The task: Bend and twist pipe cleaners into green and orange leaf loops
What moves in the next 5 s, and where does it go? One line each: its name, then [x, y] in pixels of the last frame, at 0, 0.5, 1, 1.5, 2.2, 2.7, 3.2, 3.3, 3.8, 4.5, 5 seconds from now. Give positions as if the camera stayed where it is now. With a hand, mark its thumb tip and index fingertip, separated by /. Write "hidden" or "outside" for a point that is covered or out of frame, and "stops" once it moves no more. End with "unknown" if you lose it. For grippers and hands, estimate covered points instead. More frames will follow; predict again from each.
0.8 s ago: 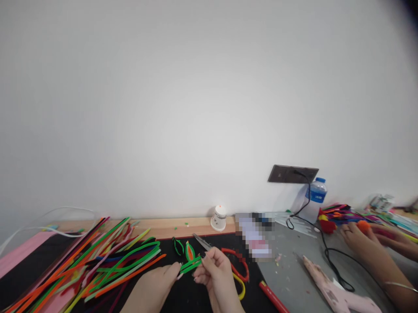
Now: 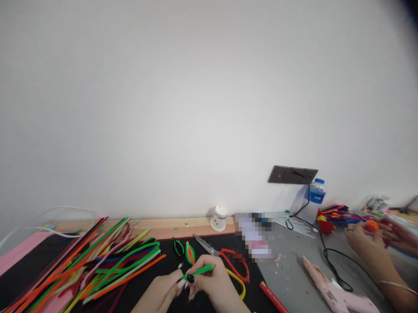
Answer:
green pipe cleaner: [196, 274] [196, 266] [191, 268] [189, 269] [189, 268] [186, 266] [180, 266] [180, 265] [190, 289] [192, 278] [192, 271]
left hand: [186, 279]/[187, 297] [187, 272]/[183, 292] [184, 272]/[180, 291] [181, 273]/[176, 294] [190, 281]/[186, 301] [189, 280]/[186, 295] [184, 268]/[176, 288] [182, 266]/[176, 284] [184, 278]/[182, 295] [186, 278]/[185, 297] [187, 283]/[186, 304]
right hand: [189, 278]/[191, 274] [192, 266]/[199, 272] [189, 273]/[195, 277] [189, 282]/[185, 276] [193, 282]/[194, 287] [189, 279]/[192, 288] [194, 271]/[195, 283] [192, 277]/[191, 274] [186, 291]/[182, 278] [193, 281]/[189, 284] [194, 284]/[191, 287]

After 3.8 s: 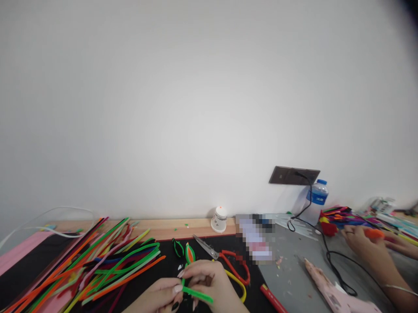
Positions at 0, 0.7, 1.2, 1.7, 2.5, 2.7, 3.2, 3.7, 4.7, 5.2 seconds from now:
green pipe cleaner: [189, 291] [191, 280] [192, 273] [191, 279] [179, 261] [176, 266] [172, 269] [173, 270] [170, 270] [169, 269]
black pipe cleaner: hidden hidden hidden hidden [183, 285] [182, 286] [184, 283] [186, 280] [190, 274] [185, 269]
left hand: [184, 280]/[181, 297] [186, 280]/[184, 300] [186, 285]/[185, 307] unknown
right hand: [186, 294]/[181, 280] [193, 284]/[189, 286] [194, 286]/[191, 290] [193, 289]/[195, 295] [189, 288]/[186, 279] [190, 287]/[185, 282] [190, 268]/[190, 278] [190, 268]/[195, 278] [181, 286]/[183, 277] [189, 266]/[188, 266]

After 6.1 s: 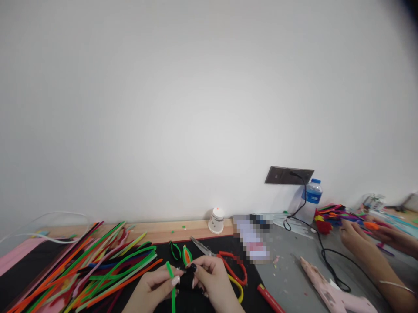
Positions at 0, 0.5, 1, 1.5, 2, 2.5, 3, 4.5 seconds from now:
green pipe cleaner: [174, 285] [173, 284] [176, 283] [173, 288] [173, 289] [172, 283] [180, 285] [183, 272]
black pipe cleaner: [187, 274] [189, 274] [188, 273] [184, 273] [185, 271] [183, 268] [186, 271] [183, 264]
left hand: [178, 279]/[183, 275] [173, 276]/[182, 270] [174, 275]/[182, 270] [179, 277]/[176, 281] [179, 276]/[173, 292] [178, 272]/[173, 288] [184, 286]/[184, 288] [179, 280]/[175, 283]
right hand: [191, 263]/[188, 270] [193, 261]/[190, 266] [193, 261]/[190, 268] [192, 265]/[192, 272] [192, 265]/[191, 266] [186, 274]/[189, 276] [195, 265]/[197, 273] [199, 265]/[203, 271]

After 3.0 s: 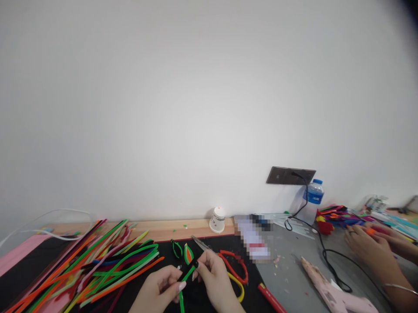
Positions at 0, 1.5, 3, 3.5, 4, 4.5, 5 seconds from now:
green pipe cleaner: [182, 283] [185, 269] [188, 272] [188, 286] [189, 275] [182, 261] [179, 256]
black pipe cleaner: [187, 269] [184, 262] [186, 268] [186, 282] [187, 273] [185, 266] [181, 258]
left hand: [186, 284]/[186, 285] [181, 277]/[177, 280] [186, 280]/[183, 287] unknown
right hand: [197, 263]/[198, 271] [201, 263]/[204, 269] [193, 262]/[191, 274] [186, 273]/[190, 282] [194, 261]/[196, 267] [192, 265]/[193, 272] [188, 271]/[193, 277]

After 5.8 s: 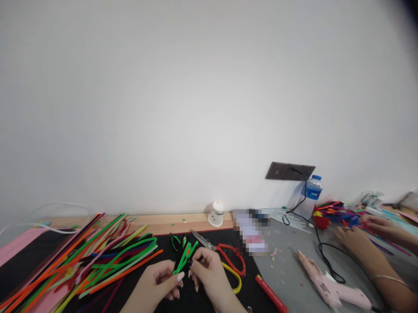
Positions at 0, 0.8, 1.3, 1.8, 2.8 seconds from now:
green pipe cleaner: [184, 259] [182, 260] [179, 260] [171, 253] [178, 269]
left hand: [185, 271]/[180, 285] [180, 266]/[178, 276] [182, 269]/[181, 282] [178, 258]/[176, 264] [179, 263]/[178, 269]
right hand: [189, 259]/[193, 265] [189, 261]/[191, 258] [190, 264]/[189, 262] [193, 260]/[193, 266] [184, 267]/[188, 271]

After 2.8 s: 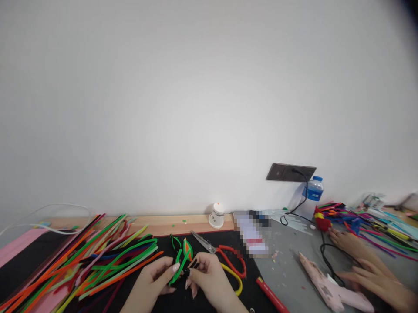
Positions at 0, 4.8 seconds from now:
left hand: [179, 264]/[179, 271] [176, 279]/[180, 291]
right hand: [185, 269]/[189, 272] [188, 269]/[190, 284]

